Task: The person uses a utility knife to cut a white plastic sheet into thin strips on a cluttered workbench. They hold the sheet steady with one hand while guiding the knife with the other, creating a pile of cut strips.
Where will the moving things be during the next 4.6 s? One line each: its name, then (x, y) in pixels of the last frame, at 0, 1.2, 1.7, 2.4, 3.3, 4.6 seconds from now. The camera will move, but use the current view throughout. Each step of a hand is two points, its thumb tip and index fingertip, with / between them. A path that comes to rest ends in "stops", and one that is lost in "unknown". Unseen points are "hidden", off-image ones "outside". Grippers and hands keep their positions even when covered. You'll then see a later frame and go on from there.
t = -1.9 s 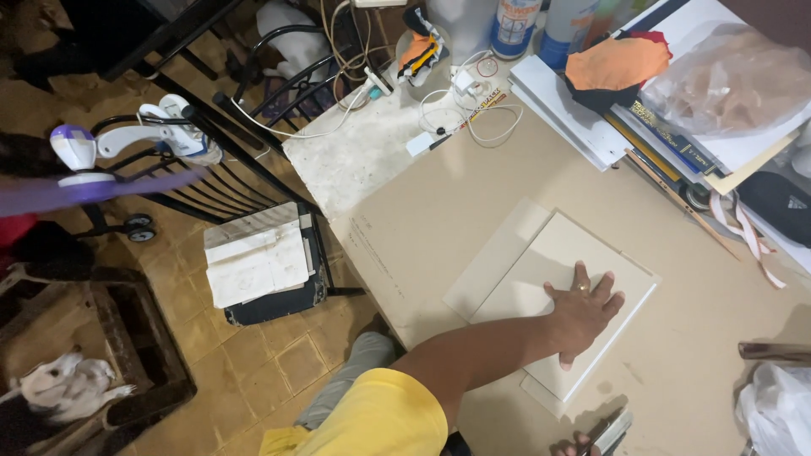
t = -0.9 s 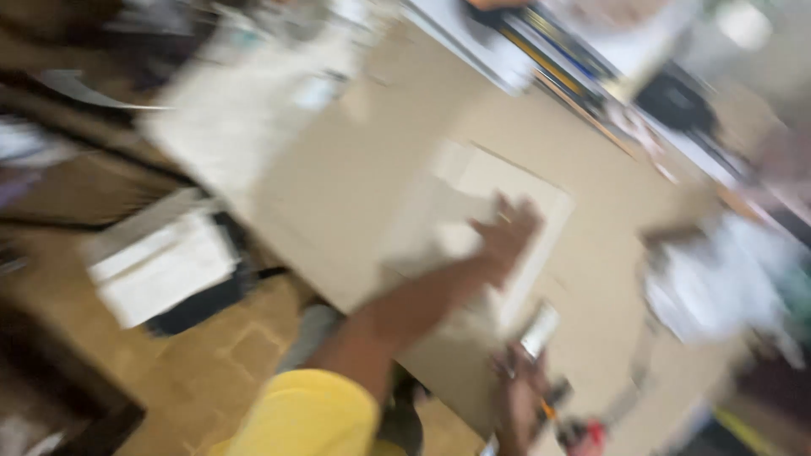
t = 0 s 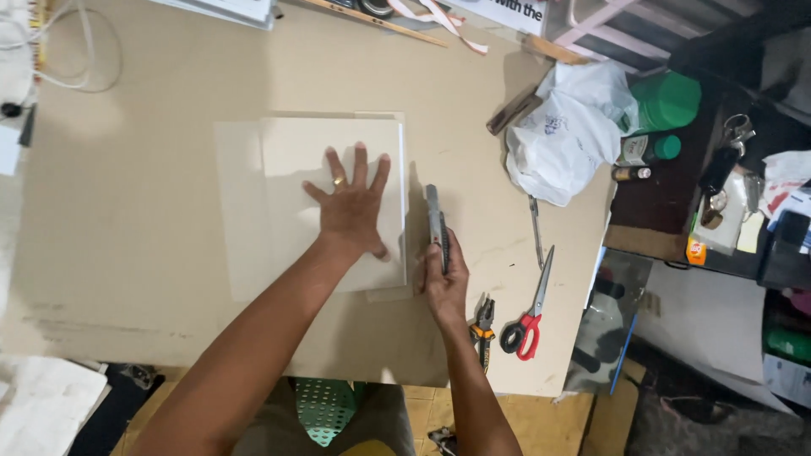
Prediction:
utility knife: (437, 225) (451, 186) (455, 258) (421, 264) (434, 268) (434, 240)
right hand: (436, 244)/(439, 222) (444, 205)/(457, 185) (442, 275)/(456, 256) (412, 281)/(418, 280) (417, 284)/(421, 283) (432, 256)/(441, 232)

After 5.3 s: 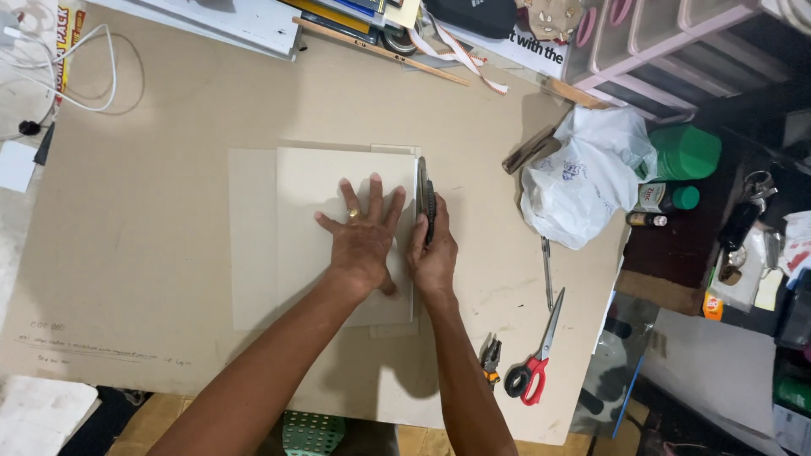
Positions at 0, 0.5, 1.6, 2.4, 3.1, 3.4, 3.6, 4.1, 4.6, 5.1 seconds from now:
utility knife: (426, 200) (428, 202) (460, 225) (456, 226) (455, 222) (454, 223) (453, 224) (453, 225) (447, 225) (427, 204)
right hand: (421, 215)/(435, 190) (425, 217)/(439, 191) (450, 244)/(464, 226) (449, 242)/(461, 226) (450, 240)/(461, 225) (450, 239)/(462, 225) (449, 239)/(462, 225) (448, 241)/(460, 226) (440, 240)/(454, 223) (423, 223)/(434, 199)

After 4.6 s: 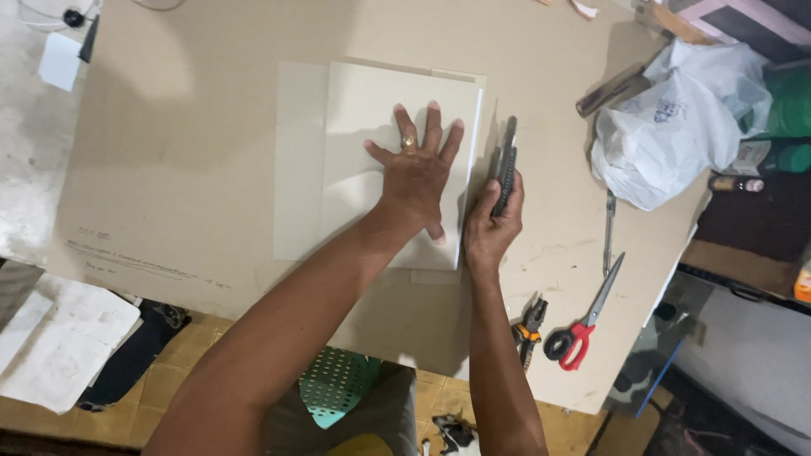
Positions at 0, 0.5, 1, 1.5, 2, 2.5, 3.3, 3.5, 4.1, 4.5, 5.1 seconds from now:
utility knife: (506, 166) (489, 136) (488, 133) (495, 141) (488, 135) (484, 132) (485, 130) (485, 130) (480, 161) (474, 197) (464, 254)
right hand: (496, 182)/(514, 164) (483, 157)/(496, 133) (484, 150)/(494, 129) (489, 158)/(503, 141) (481, 151)/(494, 131) (480, 148)/(490, 128) (479, 149)/(490, 132) (480, 149)/(490, 132) (475, 184)/(490, 163) (470, 221)/(483, 198) (458, 278)/(470, 254)

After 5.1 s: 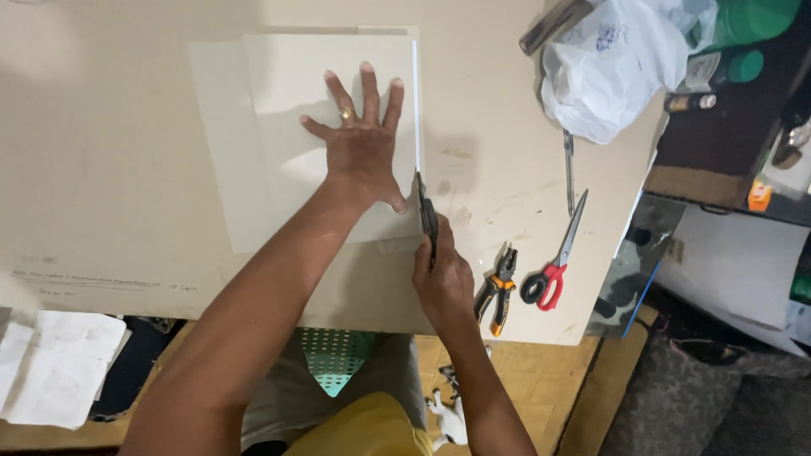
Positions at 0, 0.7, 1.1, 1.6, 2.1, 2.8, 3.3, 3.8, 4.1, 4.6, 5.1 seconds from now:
utility knife: (427, 218) (428, 268) (426, 283) (455, 169) (425, 91) (422, 85) (421, 82) (428, 87) (426, 88) (424, 86) (423, 95)
left hand: (401, 216)/(398, 83) (397, 216)/(399, 84) (395, 217)/(397, 84) (396, 215)/(396, 86) (396, 212)/(396, 85) (388, 210)/(396, 86) stops
right hand: (424, 243)/(433, 217) (424, 293)/(436, 266) (424, 304)/(433, 279) (443, 193)/(459, 161) (421, 112)/(430, 88) (418, 108)/(432, 87) (417, 108)/(433, 88) (420, 112)/(436, 87) (419, 110)/(431, 88) (417, 109)/(429, 90) (423, 119)/(436, 103)

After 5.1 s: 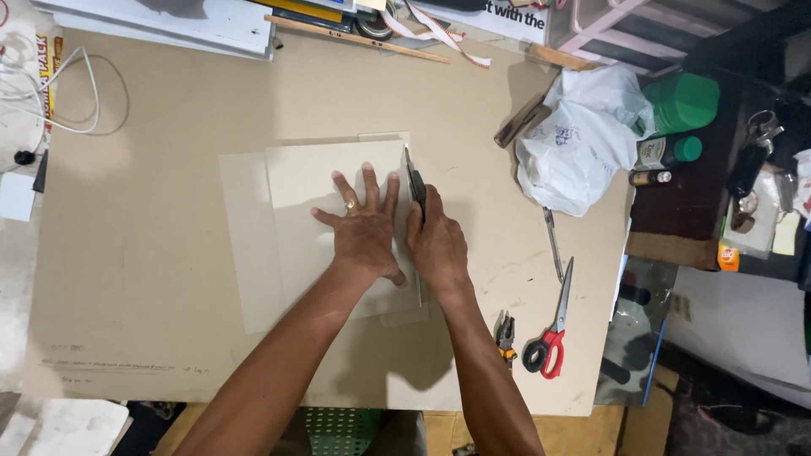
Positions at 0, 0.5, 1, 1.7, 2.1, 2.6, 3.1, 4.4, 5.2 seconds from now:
utility knife: (416, 185) (422, 246) (427, 319) (441, 311) (441, 289) (448, 250) (417, 183) (412, 179) (422, 273)
bunch of thin white strips: hidden hidden hidden hidden (424, 205) (477, 222) stops
right hand: (416, 206)/(427, 190) (419, 268)/(431, 248) (424, 349)/(437, 321) (443, 336)/(443, 312) (447, 310)/(447, 292) (447, 271)/(460, 247) (412, 205)/(424, 183) (409, 204)/(423, 184) (419, 300)/(432, 278)

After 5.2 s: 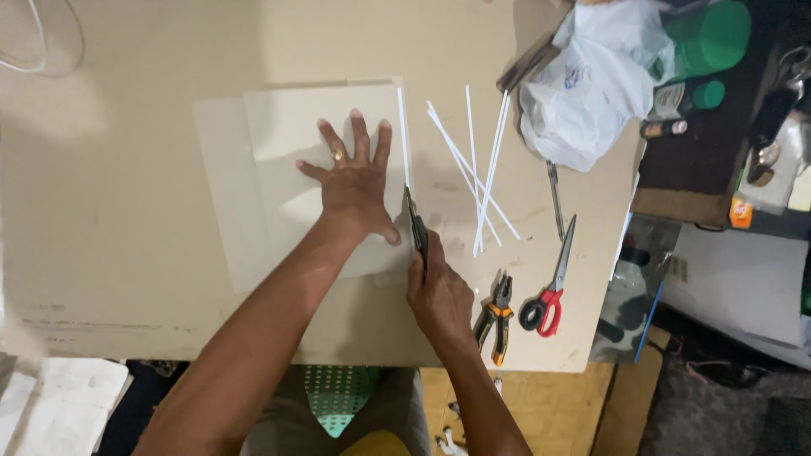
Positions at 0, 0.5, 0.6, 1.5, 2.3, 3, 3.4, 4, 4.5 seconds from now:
utility knife: (418, 231) (423, 298) (423, 304) (453, 233) (410, 136) (409, 141) (416, 194) (422, 286) (422, 315)
narrow bundle of thin white strips: hidden hidden (408, 173) (456, 167) (455, 175) stops
right hand: (415, 258)/(429, 236) (421, 327)/(434, 297) (421, 333)/(435, 303) (449, 253)/(458, 229) (404, 156)/(418, 134) (409, 167)/(422, 149) (413, 218)/(427, 199) (420, 316)/(432, 287) (422, 343)/(430, 314)

